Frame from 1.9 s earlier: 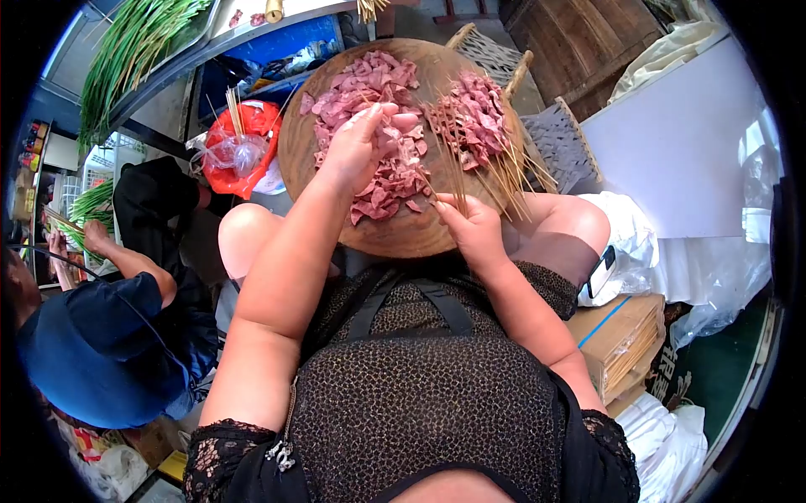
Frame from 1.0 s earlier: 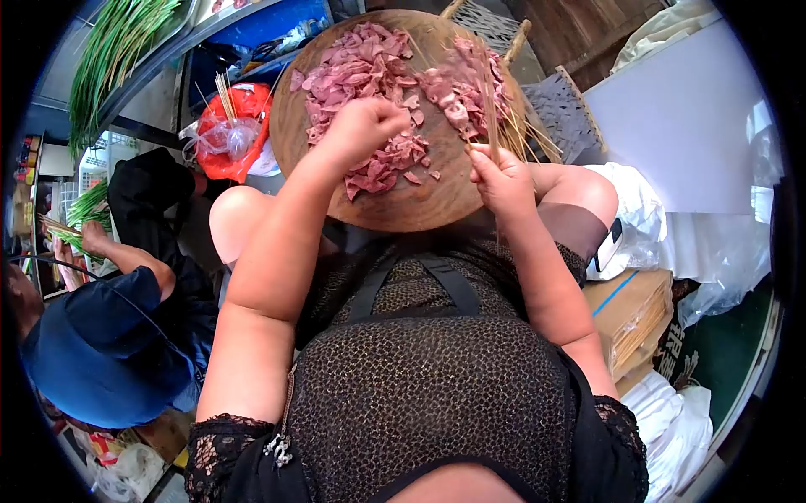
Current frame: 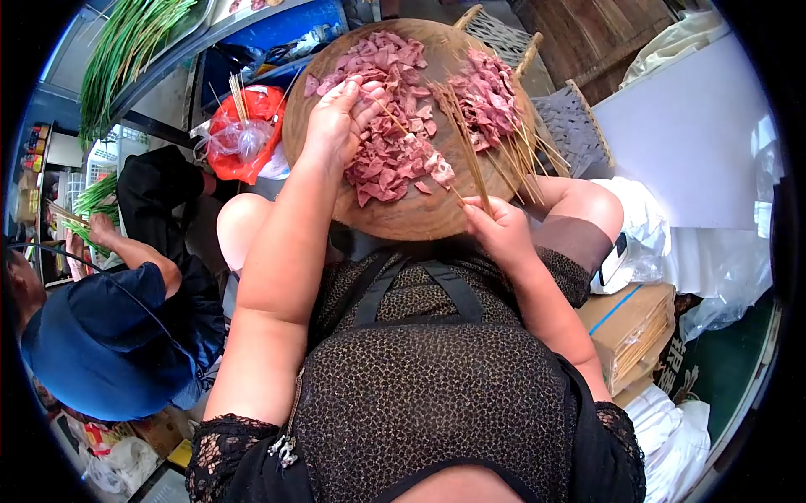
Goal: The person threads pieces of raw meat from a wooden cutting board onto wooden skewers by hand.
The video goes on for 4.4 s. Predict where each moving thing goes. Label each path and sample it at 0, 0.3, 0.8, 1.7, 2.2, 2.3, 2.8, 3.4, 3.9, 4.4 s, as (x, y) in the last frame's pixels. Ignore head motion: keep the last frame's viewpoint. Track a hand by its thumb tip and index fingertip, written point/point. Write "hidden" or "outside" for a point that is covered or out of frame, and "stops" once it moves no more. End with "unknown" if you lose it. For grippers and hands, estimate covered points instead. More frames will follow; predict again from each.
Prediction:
bunch of bare wooden skewers: (474, 166) (472, 167) (468, 163) (480, 162) (498, 158) (497, 157) (473, 167) (475, 165) (466, 165) (464, 161)
wooden skewer for meat: (418, 148) (418, 149) (415, 145) (429, 139) (444, 128) (443, 127) (414, 148) (416, 146) (411, 146) (409, 140)
raw meat piece: (368, 91) (371, 92) (372, 93) (419, 123) (441, 126) (441, 124) hidden hidden hidden hidden
raw meat piece: hidden hidden hidden hidden (395, 190) (395, 190) (370, 93) (364, 88) (369, 89) (384, 97)
left hand: (354, 82)/(364, 80) (358, 87)/(366, 82) (371, 92)/(372, 84) (404, 106)/(418, 106) (387, 187)/(382, 176) (386, 182)/(382, 174) (366, 101)/(366, 81) (350, 82)/(371, 80) (361, 86)/(378, 83) (376, 91)/(389, 88)
right hand: (468, 209)/(461, 205) (467, 210)/(461, 207) (464, 207)/(457, 204) (471, 195)/(464, 191) (484, 194)/(477, 189) (483, 194)/(475, 190) (467, 208)/(460, 206) (467, 205)/(461, 204) (460, 209)/(454, 206) (455, 200)/(450, 196)

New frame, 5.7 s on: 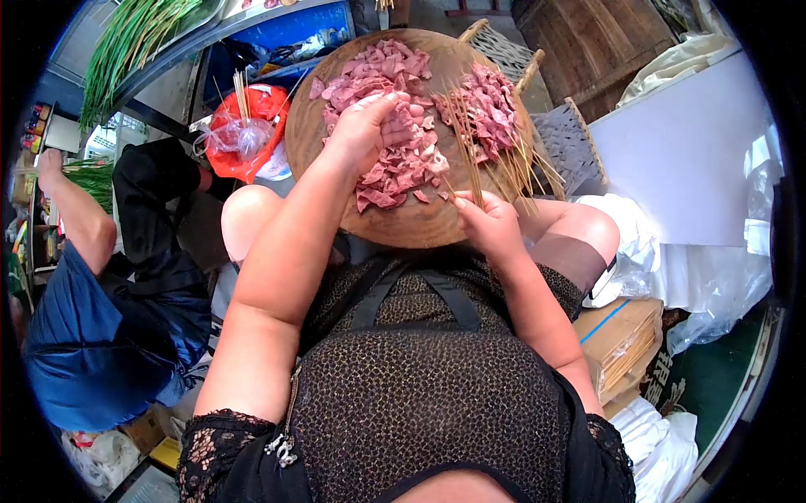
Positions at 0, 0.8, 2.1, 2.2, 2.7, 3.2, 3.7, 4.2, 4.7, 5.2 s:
bunch of bare wooden skewers: (471, 166) (441, 153) (549, 167) (541, 173) (480, 178) (481, 177) (486, 172) (483, 172) (481, 165) (478, 179)
wooden skewer for meat: (421, 143) (401, 138) (481, 148) (481, 148) hidden hidden hidden hidden hidden hidden
raw meat piece: (399, 107) (378, 97) hidden hidden hidden hidden hidden hidden hidden hidden
small raw meat strip: hidden hidden hidden (401, 115) (378, 94) (382, 98) (399, 105) (407, 115) (446, 172) (442, 190)
left hand: (394, 95)/(408, 97) (383, 89)/(400, 95) (399, 137)/(398, 129) (400, 124)/(401, 121) (368, 94)/(382, 90) (376, 95)/(388, 91) (388, 101)/(402, 100) (401, 107)/(420, 113) (441, 153)/(452, 162) (389, 99)/(410, 104)
right hand: (460, 200)/(453, 198) (430, 191)/(424, 193) (544, 209)/(539, 203) (534, 206)/(526, 207) (461, 204)/(456, 198) (467, 205)/(463, 198) (470, 203)/(466, 193) (465, 204)/(461, 194) (462, 196)/(458, 188) (459, 209)/(455, 201)

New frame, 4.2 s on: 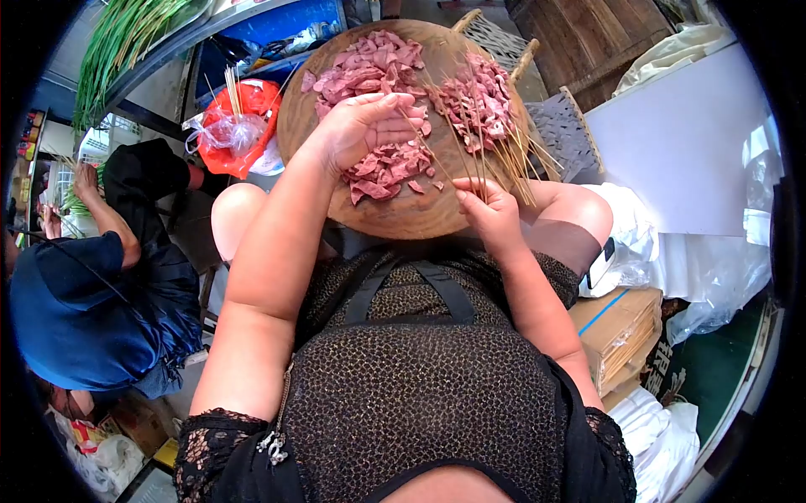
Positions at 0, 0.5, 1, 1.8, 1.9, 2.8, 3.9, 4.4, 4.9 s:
bunch of bare wooden skewers: (479, 161) (476, 154) (473, 168) (472, 158) (471, 155) (476, 168) (489, 170) (472, 166) (480, 142)
wooden skewer for meat: (423, 141) (419, 146) (414, 145) (423, 138) (425, 139) (423, 148) (433, 150) (426, 148) (434, 117)
small raw meat strip: (399, 104) (441, 161) (437, 180) (436, 159) (436, 158) (384, 85) (404, 102) (416, 124) (452, 148)
left hand: (393, 96)/(412, 102) (434, 142)/(447, 151) (380, 89)/(403, 93) (404, 108)/(430, 111) (413, 116)/(438, 121) (381, 85)/(391, 78) (397, 95)/(412, 103) (407, 109)/(422, 117) (412, 160)/(401, 159)
right hand: (460, 193)/(456, 184) (457, 185)/(453, 178) (455, 198)/(450, 191) (459, 194)/(449, 187) (460, 193)/(449, 187) (467, 207)/(458, 199) (479, 212)/(469, 205) (460, 200)/(451, 193) (465, 170)/(457, 161)

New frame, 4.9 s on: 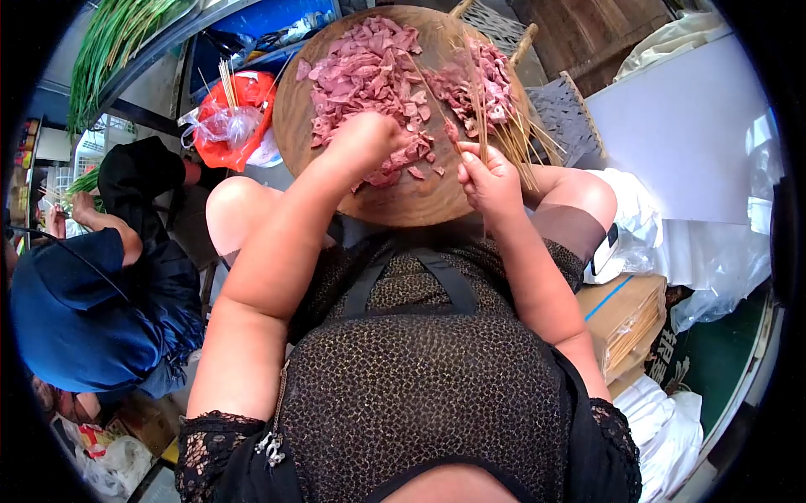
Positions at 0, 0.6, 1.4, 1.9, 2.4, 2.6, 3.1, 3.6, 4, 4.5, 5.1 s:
bunch of bare wooden skewers: (481, 126) (483, 134) (472, 147) (465, 142) (472, 142) (472, 141) (467, 127) (456, 117) (492, 135) (490, 139) (497, 143)
wooden skewer for meat: (433, 101) (434, 110) (418, 125) (416, 127) (421, 127) (423, 126) (416, 107) (402, 93) (447, 105) (440, 112) (447, 108)
small raw meat strip: (452, 132) (453, 143) (440, 155) (440, 162) (444, 161) (445, 160) (438, 138) (427, 136) hidden hidden hidden
raw meat piece: hidden hidden (361, 78) (373, 79) (388, 90) (395, 93) (411, 105) (406, 96) (447, 101) (443, 109) (452, 109)
left hand: (411, 145)/(400, 144) (393, 131)/(387, 128) (367, 81)/(372, 75) (368, 72)/(374, 71) (388, 82)/(393, 84) (393, 82)/(402, 86) (408, 93)/(420, 101) (401, 83)/(418, 87) (406, 161)/(382, 153) (375, 125)/(378, 120) (415, 145)/(412, 136)
right hand: (466, 154)/(458, 145) (469, 167)/(461, 158) (461, 177)/(452, 172) (461, 183)/(453, 177) (466, 183)/(458, 175) (467, 183)/(457, 174) (455, 159)/(446, 153) (444, 153)/(434, 148) (476, 163)/(465, 155) (477, 175)/(466, 169) (483, 175)/(471, 169)

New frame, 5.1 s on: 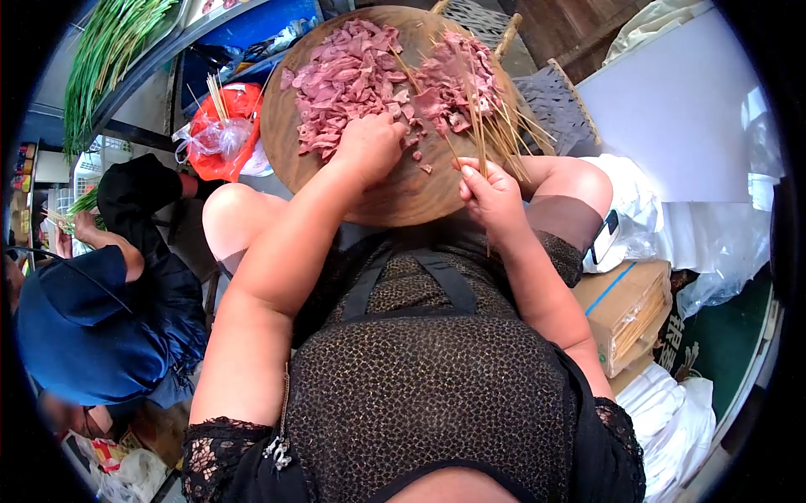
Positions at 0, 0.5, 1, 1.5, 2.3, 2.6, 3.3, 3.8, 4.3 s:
bunch of bare wooden skewers: (480, 136) (459, 151) (466, 149) (456, 118) (459, 151) (460, 152) (462, 149) (461, 147) (449, 132)
wooden skewer for meat: (426, 104) (399, 131) (405, 130) (409, 81) (397, 126) (399, 127) (401, 127) (401, 125) (392, 111)
raw meat piece: (431, 106) (409, 137) (413, 133) (418, 81) (410, 136) (411, 137) (411, 135) (411, 133) hidden
raw meat piece: hidden (337, 75) (340, 78) (401, 114) (332, 71) (337, 70) (354, 79) (366, 85) (381, 95)
left hand: (399, 144)/(396, 136) (342, 75)/(347, 70) (347, 82)/(346, 67) (407, 121)/(411, 111) (341, 78)/(339, 66) (339, 75)/(342, 65) (359, 82)/(365, 74) (351, 78)/(369, 73) (369, 81)/(384, 82)
right hand: (467, 169)/(455, 164) (453, 186)/(443, 185) (460, 185)/(452, 182) (437, 141)/(431, 135) (454, 189)/(446, 176) (456, 189)/(449, 177) (460, 187)/(451, 174) (457, 184)/(448, 172) (438, 167)/(429, 159)

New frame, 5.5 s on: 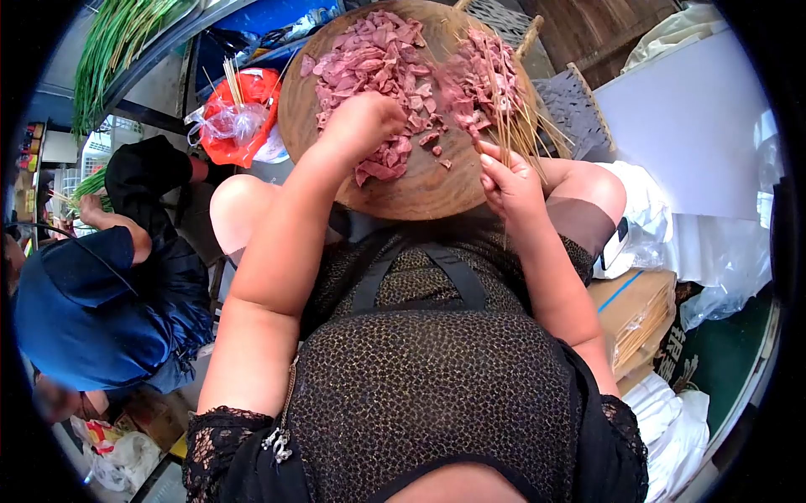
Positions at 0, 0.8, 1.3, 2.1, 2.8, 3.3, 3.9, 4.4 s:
bunch of bare wooden skewers: (504, 132) (482, 147) (482, 149) (484, 147) (483, 135) (467, 130) (525, 132) hidden
wooden skewer for meat: (457, 96) (427, 123) (426, 127) (429, 122) (428, 109) (421, 107) (480, 94) hidden
raw meat piece: (458, 98) (433, 131) (433, 135) (435, 133) hidden hidden hidden hidden
raw meat piece: hidden (391, 73) (386, 76) (399, 77) (428, 105) (427, 103) hidden hidden
left hand: (400, 122)/(396, 116) (385, 73)/(391, 65) (372, 66)/(384, 64) (379, 68)/(396, 71) (420, 91)/(436, 99) (418, 86)/(430, 88) (423, 123)/(422, 120) (403, 111)/(414, 104)
right hand: (485, 157)/(476, 145) (473, 186)/(465, 176) (473, 192)/(465, 180) (475, 189)/(466, 177) (466, 168)/(456, 157) (456, 168)/(447, 158) (507, 163)/(498, 150) unknown

